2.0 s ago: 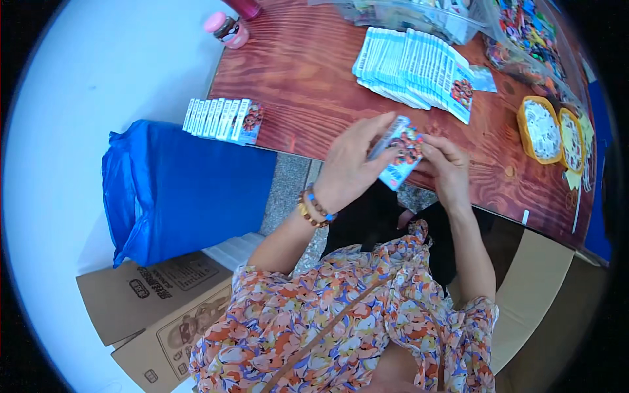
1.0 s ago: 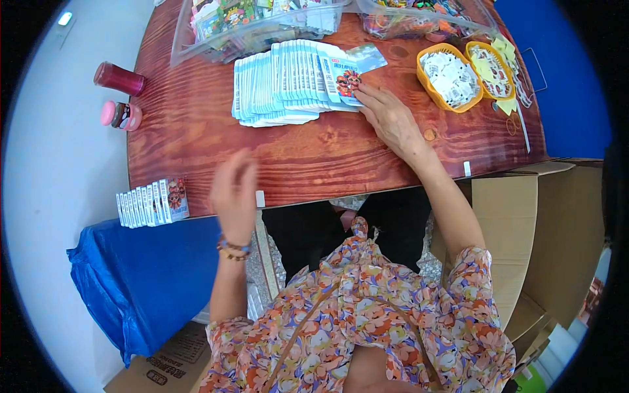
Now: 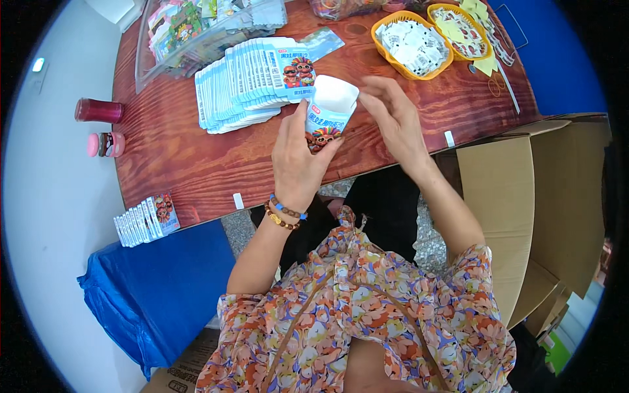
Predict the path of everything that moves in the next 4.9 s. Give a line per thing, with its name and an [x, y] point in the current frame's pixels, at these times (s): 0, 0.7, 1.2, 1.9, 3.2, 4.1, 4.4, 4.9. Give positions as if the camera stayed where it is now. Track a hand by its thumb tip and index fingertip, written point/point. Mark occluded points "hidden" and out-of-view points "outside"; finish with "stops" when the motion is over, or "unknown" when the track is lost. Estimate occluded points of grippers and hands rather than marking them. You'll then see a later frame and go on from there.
small blue cartoon box: [327, 120] [347, 157] [357, 165] [356, 167] [289, 134] [266, 116] [286, 99] [314, 90]
white zigzag-edged packet: hidden hidden hidden hidden outside outside [302, 68] [329, 73]
left hand: [339, 144]/[304, 98] [342, 159]/[331, 123] [352, 165]/[339, 129] [352, 167]/[345, 124] [321, 158]/[276, 112] [303, 134]/[254, 106] [319, 114]/[267, 83] [340, 112]/[293, 69]
right hand: [359, 103]/[359, 87] [366, 130]/[357, 114] [367, 124]/[360, 128] [374, 148]/[358, 128] outside outside [324, 52]/[327, 54] [357, 71]/[361, 75]

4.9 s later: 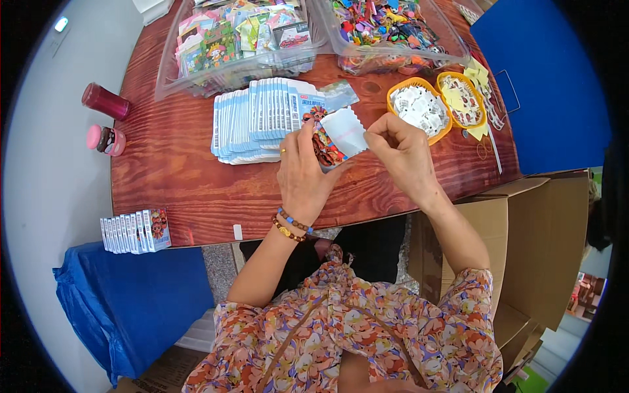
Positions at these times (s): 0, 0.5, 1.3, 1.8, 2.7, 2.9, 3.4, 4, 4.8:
small blue cartoon box: [329, 144] [352, 166] [353, 179] [352, 148] [361, 165] [358, 166] [359, 165] [360, 168] [369, 164]
small pink plastic toy: hidden hidden hidden [402, 62] [400, 152] [395, 152] hidden hidden hidden
left hand: [344, 165]/[312, 120] [358, 188]/[334, 141] [360, 200]/[341, 150] [364, 171]/[333, 126] [362, 186]/[342, 139] [360, 187]/[341, 141] [365, 184]/[345, 138] [369, 190]/[350, 144] [375, 187]/[357, 140]
right hand: [370, 133]/[372, 137] [399, 32]/[404, 32] [354, 15]/[359, 12] [404, 58]/[404, 66] [406, 153]/[404, 158] [405, 154]/[405, 158] [377, 145]/[373, 133] [417, 101]/[421, 96] [434, 97]/[431, 95]

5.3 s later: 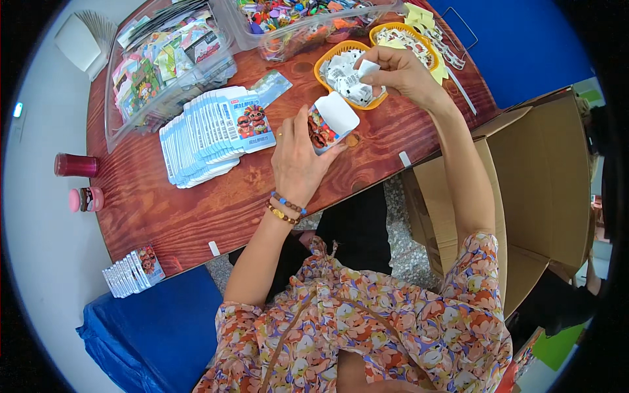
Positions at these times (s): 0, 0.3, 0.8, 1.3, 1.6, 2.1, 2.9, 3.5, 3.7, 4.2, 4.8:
small blue cartoon box: [328, 125] [329, 128] [324, 129] [318, 139] [316, 141] [318, 146] [307, 137] [315, 159] [318, 163] [319, 175] [320, 178]
small white sachet: [368, 70] [377, 61] [332, 107] [323, 129] [320, 131] hidden hidden hidden hidden hidden hidden
yellow paper slip: hidden hidden hidden [389, 50] [411, 49] [321, 130] hidden hidden hidden [321, 174] hidden
left hand: [341, 149]/[306, 108] [340, 150]/[306, 110] [334, 147]/[302, 108] [336, 159]/[301, 123] [334, 161]/[298, 124] [336, 159]/[298, 124] [332, 151]/[285, 127] [316, 167]/[291, 147] [311, 176]/[295, 157] [307, 187]/[307, 172] [306, 186]/[296, 168]
right hand: [363, 73]/[356, 67] [372, 64]/[370, 68] [337, 109]/[333, 95] [399, 55]/[405, 53] [406, 43]/[410, 46] [324, 124]/[322, 118] [336, 144]/[333, 125] [336, 151]/[334, 127] [336, 164]/[332, 137] [338, 176]/[333, 162] [335, 172]/[325, 161]

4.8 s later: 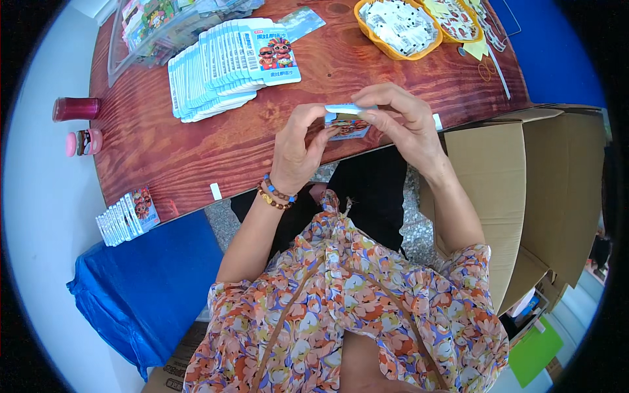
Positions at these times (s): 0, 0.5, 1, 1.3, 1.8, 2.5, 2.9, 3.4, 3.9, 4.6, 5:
small blue cartoon box: [348, 122] [346, 121] [345, 120] [348, 113] [207, 155] [147, 207] stops
small blue cartoon box: [274, 56] [274, 56] [274, 56] [274, 56] [274, 56] [274, 56] [271, 58] [318, 111] [312, 95] [337, 138] [343, 148]
left hand: [328, 131]/[322, 108] [333, 129]/[316, 106] [334, 123]/[340, 96] [337, 119]/[341, 92] [207, 162]/[191, 145] [151, 196]/[124, 186] [250, 112]/[250, 98] [312, 115]/[287, 80] [328, 117]/[288, 75] [331, 141]/[320, 110] [334, 151]/[324, 114]
right hand: [367, 117]/[357, 104] [370, 116]/[355, 101] [371, 121]/[353, 103] [365, 113]/[355, 93] [337, 111]/[325, 102] [302, 73]/[297, 39] [313, 80]/[296, 62] [337, 81]/[331, 81] [346, 97]/[349, 74] [352, 107]/[343, 95] [359, 100]/[359, 107]

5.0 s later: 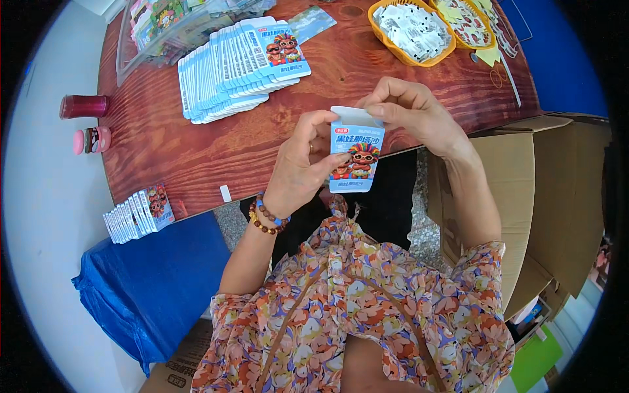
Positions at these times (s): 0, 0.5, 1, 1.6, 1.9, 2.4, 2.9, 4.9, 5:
small blue cartoon box: [355, 155] [357, 163] [359, 157] [378, 103] [345, 119] [303, 112] [285, 90] [329, 99] [328, 97]
black and silver card packet: outside outside outside outside outside outside outside [330, 97] [330, 95]
left hand: [346, 157]/[336, 119] [349, 160]/[336, 121] [349, 152]/[344, 109] [344, 130]/[311, 79] [355, 140]/[314, 89] [326, 136]/[277, 93] [306, 114]/[256, 78] [338, 125]/[303, 71] [337, 124]/[302, 70]
right hand: [372, 107]/[372, 114] [374, 129]/[361, 124] [376, 135]/[360, 111] [395, 94]/[384, 87] [351, 122]/[338, 116] outside outside outside outside

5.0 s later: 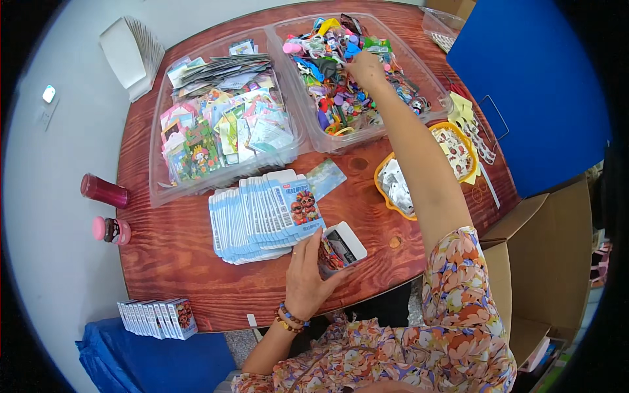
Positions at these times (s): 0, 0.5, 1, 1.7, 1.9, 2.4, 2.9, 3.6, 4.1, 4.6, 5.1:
small blue cartoon box: [339, 251] [332, 231] [351, 237] [358, 249] [357, 245] [358, 244] [358, 243] [356, 241] [348, 245] [358, 249] [363, 252]
black and silver card packet: [339, 246] [332, 226] [352, 231] [363, 238] [360, 237] [361, 238] [359, 235] [358, 235] [350, 239] [362, 238] [363, 234]
thin red plastic toy: hidden [359, 159] [357, 228] hidden hidden hidden hidden hidden hidden hidden hidden
left hand: [345, 269]/[318, 229] [344, 250]/[312, 215] [356, 255]/[330, 220] [370, 262]/[340, 225] [366, 261]/[336, 225] [364, 263]/[340, 227] [364, 261]/[338, 226] [361, 260]/[335, 225] [353, 258]/[331, 228] [364, 261]/[348, 227] [373, 263]/[353, 227]
right hand: [343, 69]/[353, 68] [362, 140]/[362, 146] [373, 233]/[371, 227] [367, 246]/[363, 240] [381, 248]/[376, 241] [385, 244]/[391, 240] [387, 241]/[396, 239] [382, 240]/[381, 238] [380, 262]/[372, 257] [385, 257]/[392, 256] [384, 249]/[390, 248]

